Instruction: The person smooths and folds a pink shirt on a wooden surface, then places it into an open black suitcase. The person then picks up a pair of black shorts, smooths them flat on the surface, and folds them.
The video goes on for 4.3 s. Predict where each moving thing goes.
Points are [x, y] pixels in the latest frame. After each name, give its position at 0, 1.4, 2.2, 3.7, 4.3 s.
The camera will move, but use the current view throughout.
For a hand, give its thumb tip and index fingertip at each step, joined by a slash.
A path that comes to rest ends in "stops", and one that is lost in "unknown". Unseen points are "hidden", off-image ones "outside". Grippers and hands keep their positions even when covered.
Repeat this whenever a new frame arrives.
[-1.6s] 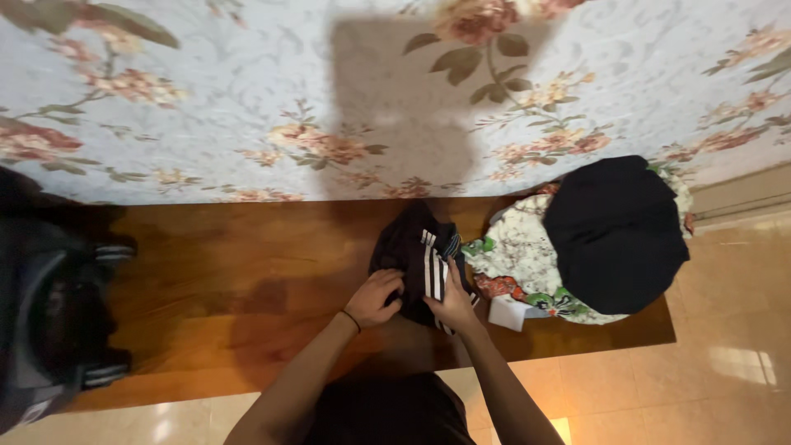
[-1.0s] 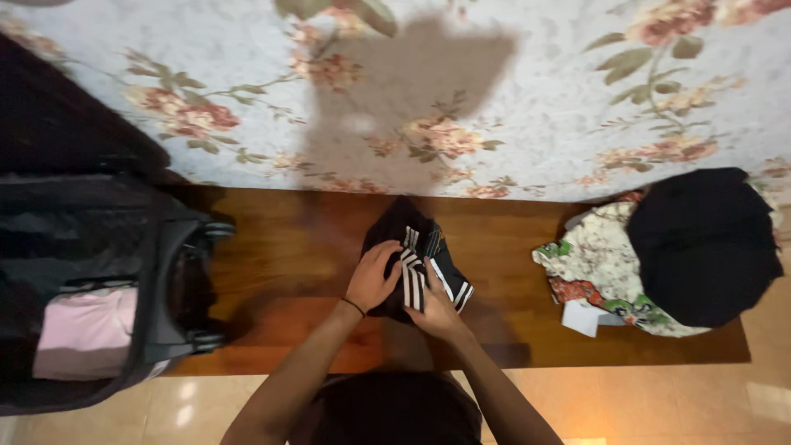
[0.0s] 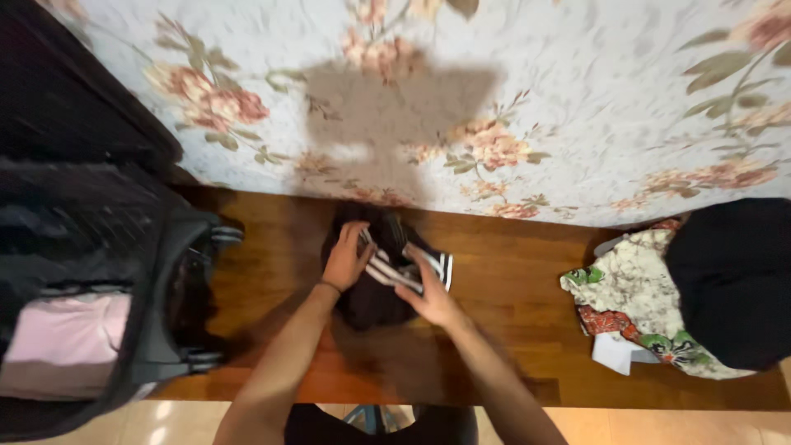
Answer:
black shorts with white stripes: [383, 272] [358, 294] [362, 285] [353, 315] [355, 323]
left hand: [372, 246]/[367, 225] [356, 273]/[341, 275] [342, 262]/[334, 247] [350, 267]/[331, 285] [345, 275]/[328, 263]
right hand: [399, 287]/[413, 248] [389, 289]/[391, 274] [391, 285]/[402, 264] [407, 265]/[408, 264] [453, 248]/[452, 250]

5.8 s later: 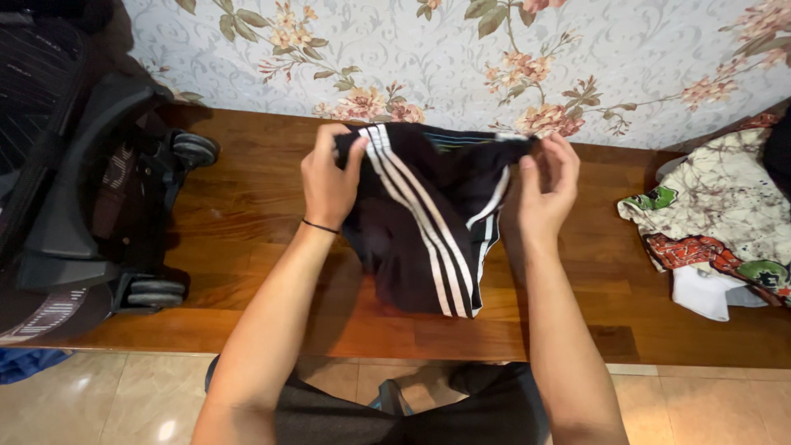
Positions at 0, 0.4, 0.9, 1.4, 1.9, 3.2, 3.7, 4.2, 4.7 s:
black shorts with white stripes: [426, 208] [417, 239] [435, 250] [490, 214] [458, 169] [432, 230] [420, 262] [413, 277] [409, 196]
left hand: [366, 142]/[349, 134] [435, 226]/[443, 219] [417, 205]/[433, 171] [416, 203]/[401, 195] [324, 143]/[326, 126] [383, 184]/[374, 182] [377, 179]/[363, 185] [398, 215]/[392, 192] [356, 152]/[344, 132]
right hand: [532, 161]/[540, 152] [458, 209]/[452, 194] [498, 225]/[474, 208] [609, 172]/[594, 145] [622, 165]/[624, 150] [564, 178]/[555, 178] [511, 178]/[518, 195] [490, 218]/[510, 206] [517, 179]/[533, 164]

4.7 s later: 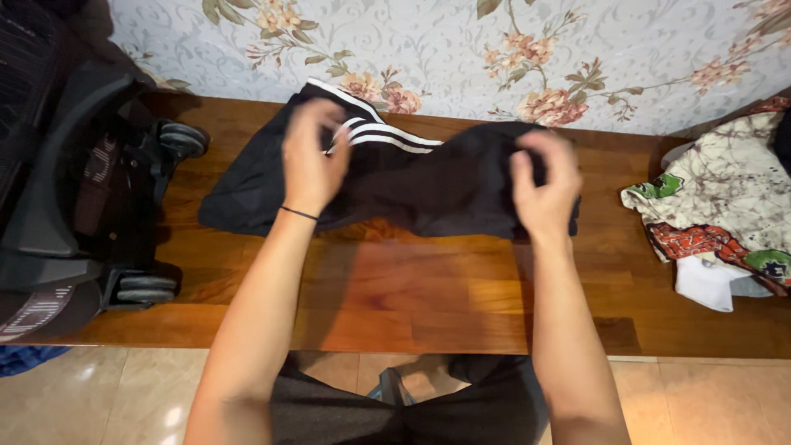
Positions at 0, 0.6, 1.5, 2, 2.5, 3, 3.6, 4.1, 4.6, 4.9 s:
black shorts with white stripes: [402, 179] [456, 169] [467, 178] [456, 174] [414, 171] [341, 163] [355, 169] stops
left hand: [344, 133]/[331, 111] [369, 173]/[372, 151] [370, 176]/[361, 159] [371, 152]/[359, 146] [380, 172]/[365, 143] [408, 193]/[411, 144] [339, 126]/[337, 115] [355, 149]/[356, 127] [329, 124]/[319, 132] [332, 117]/[330, 134]
right hand: [514, 158]/[532, 142] [531, 156]/[548, 135] [501, 163]/[496, 167] [433, 209]/[429, 198] [526, 160]/[569, 137] [413, 229]/[405, 229] [475, 174]/[482, 163] [466, 174]/[472, 158] [498, 155]/[502, 146] [504, 156]/[507, 142]

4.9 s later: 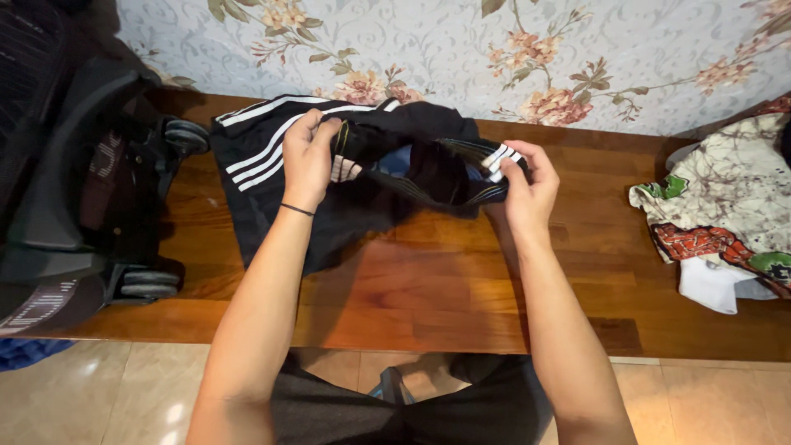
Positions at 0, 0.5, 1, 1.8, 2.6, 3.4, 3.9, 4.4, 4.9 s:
black shorts with white stripes: [358, 176] [360, 181] [351, 186] [428, 173] [414, 163] [389, 166] [406, 160] [400, 212] [400, 230]
left hand: [337, 121]/[334, 137] [333, 115]/[332, 117] [346, 133]/[342, 112] [368, 175]/[357, 124] [259, 114]/[238, 92] [315, 120]/[317, 112] [329, 117]/[326, 111] [395, 302]/[387, 287] [359, 166]/[347, 142]
right hand: [507, 160]/[509, 147] [506, 169]/[512, 153] [427, 216]/[443, 175] [619, 153]/[584, 122] [606, 140]/[618, 126] [544, 155]/[548, 141] [558, 152]/[583, 133] [564, 275]/[568, 251] [563, 137]/[575, 129]

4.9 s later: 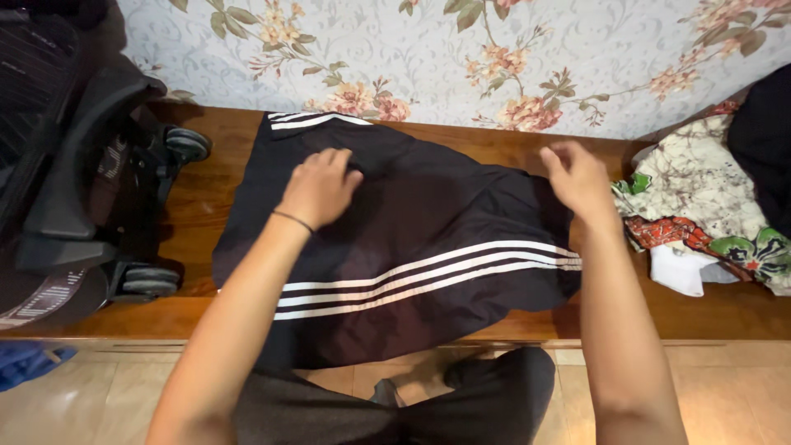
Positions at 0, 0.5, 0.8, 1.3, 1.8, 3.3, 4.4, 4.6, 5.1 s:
black shorts with white stripes: [395, 237] [396, 252] [399, 228] [399, 237] [399, 249] [408, 218] [414, 232] [412, 228] [417, 208]
left hand: [357, 176]/[347, 154] [312, 223]/[304, 168] [309, 228]/[282, 174] [331, 176]/[307, 143] [357, 182]/[332, 139] [299, 93]/[287, 60] [326, 201]/[312, 169] [400, 337]/[389, 316] [364, 278]/[366, 263]
right hand: [545, 153]/[556, 146] [550, 198]/[549, 189] [597, 142]/[593, 136] [548, 210]/[568, 200] [540, 173]/[540, 165] [596, 117]/[612, 106] [513, 233]/[524, 207] [502, 317]/[511, 296] [505, 288]/[514, 262]

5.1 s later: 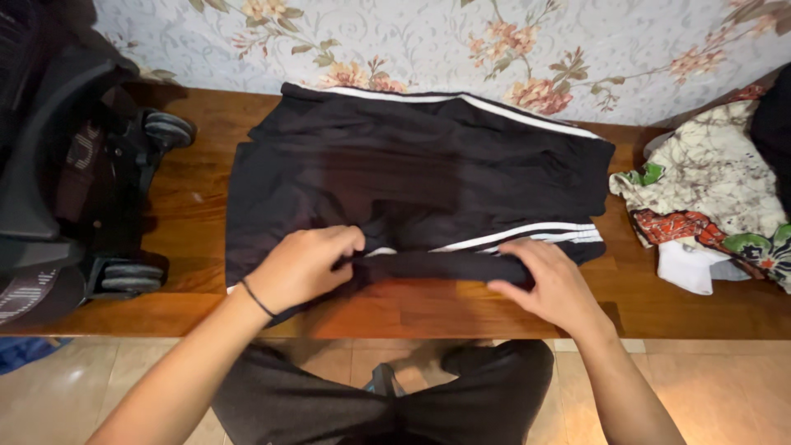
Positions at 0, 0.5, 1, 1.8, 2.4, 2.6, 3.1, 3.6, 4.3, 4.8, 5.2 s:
black shorts with white stripes: [408, 192] [408, 181] [438, 201] [431, 195] [435, 166] [430, 196] [441, 186] [440, 189] [411, 168] [400, 188] [408, 181]
left hand: [350, 268]/[352, 252] [263, 235]/[269, 219] [196, 110]/[183, 82] [279, 140]/[271, 131] [260, 65]/[217, 21] [390, 239]/[362, 216] [370, 252]/[368, 250] [310, 196]/[299, 176] [212, 118]/[192, 111] [247, 142]/[195, 88] [361, 224]/[356, 181]
right hand: [499, 277]/[510, 249] [575, 241]/[577, 226] [709, 152]/[731, 150] [585, 212]/[605, 204] [607, 113]/[670, 73] [496, 215]/[512, 169] [476, 214]/[494, 174] [475, 209]/[495, 171] [595, 235]/[623, 209] [545, 243]/[559, 234] [603, 186]/[585, 186]

